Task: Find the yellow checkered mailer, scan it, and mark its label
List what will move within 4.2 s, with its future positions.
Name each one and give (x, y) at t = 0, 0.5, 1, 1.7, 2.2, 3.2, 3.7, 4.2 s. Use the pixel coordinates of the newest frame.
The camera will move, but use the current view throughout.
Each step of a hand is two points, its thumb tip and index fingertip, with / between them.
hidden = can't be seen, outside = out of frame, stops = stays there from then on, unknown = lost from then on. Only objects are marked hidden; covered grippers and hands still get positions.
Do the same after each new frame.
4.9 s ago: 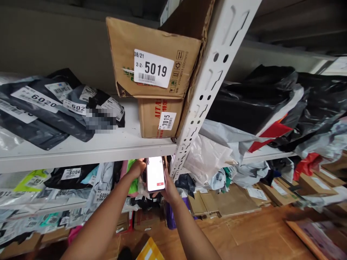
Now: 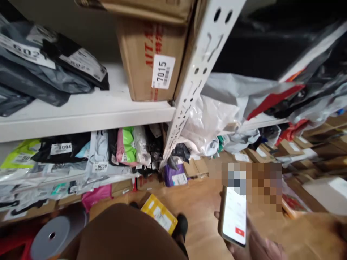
smartphone: hidden (253, 244) outside hidden hidden hidden (196, 250) (174, 227)
yellow checkered mailer: (159, 215) (159, 215) (159, 215) (159, 215) (159, 215) (159, 215) (159, 215) (157, 226)

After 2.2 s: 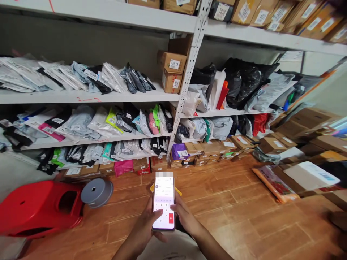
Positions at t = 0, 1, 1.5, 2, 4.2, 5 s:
smartphone: (164, 202) (193, 181) (194, 180) (181, 187) (174, 197) (179, 193)
yellow checkered mailer: (176, 191) (176, 191) (176, 191) (167, 193) (167, 190) (168, 190)
left hand: (164, 208)/(157, 191) (189, 192)/(185, 177) (189, 189)/(187, 187) (177, 208)/(176, 199) (172, 208)/(173, 208) (171, 208)/(173, 205)
right hand: (171, 208)/(165, 192) (197, 175)/(192, 175) (198, 178)/(194, 177) (183, 189)/(180, 184) (176, 198)/(172, 195) (181, 196)/(178, 191)

